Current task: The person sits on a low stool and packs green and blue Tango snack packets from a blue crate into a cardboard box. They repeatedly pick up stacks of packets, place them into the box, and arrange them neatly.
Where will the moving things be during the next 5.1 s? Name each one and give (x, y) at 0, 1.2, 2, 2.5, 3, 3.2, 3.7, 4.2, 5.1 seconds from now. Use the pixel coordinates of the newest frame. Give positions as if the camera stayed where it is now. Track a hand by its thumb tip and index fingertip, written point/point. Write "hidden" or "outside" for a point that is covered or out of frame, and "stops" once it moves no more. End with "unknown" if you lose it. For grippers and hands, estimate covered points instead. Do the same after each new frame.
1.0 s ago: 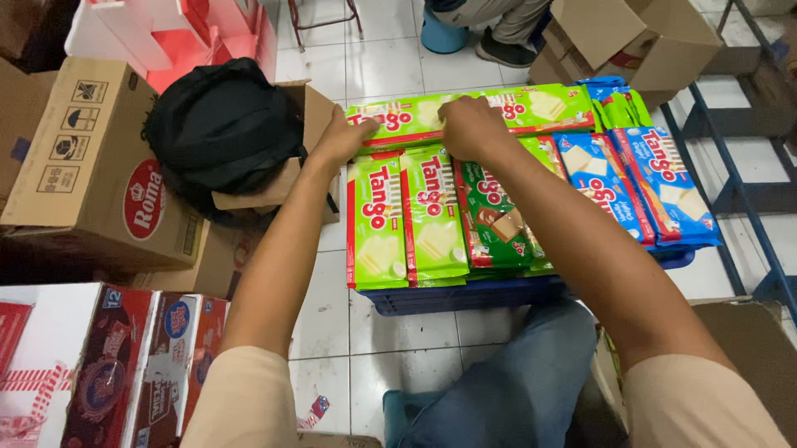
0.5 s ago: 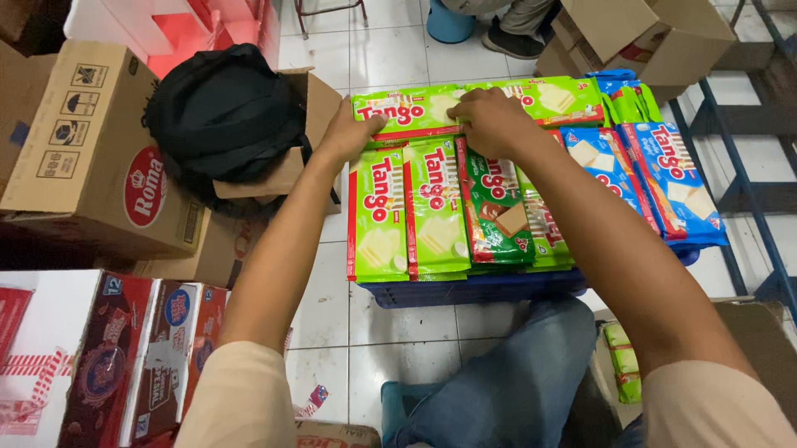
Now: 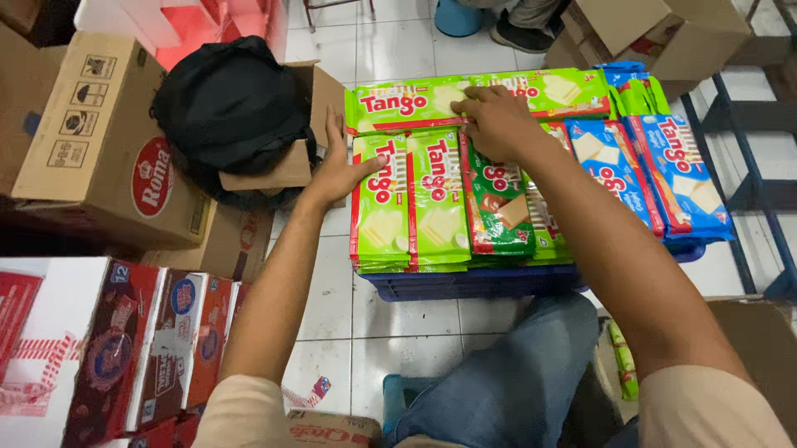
light green Tango wafer packet: (410, 106) (393, 184) stops
light green Tango wafer packet: (637, 386) (637, 386) (637, 386) (621, 379) (650, 400) (647, 429) (748, 379) (531, 214) (514, 207)
left hand: (390, 161)/(332, 109) (504, 288)/(501, 234) (707, 363)/(720, 341) (699, 365)/(707, 344) (698, 368)/(709, 343) (696, 392)/(710, 366) (594, 415)/(619, 396) (474, 333)/(463, 279) (460, 342)/(455, 274)
right hand: (465, 124)/(455, 110) (656, 259)/(655, 241) (660, 428)/(664, 425) (646, 379)/(653, 394) (686, 401)/(686, 408) (686, 439)/(682, 446) outside/(772, 428) (551, 285)/(570, 256) (496, 299)/(518, 266)

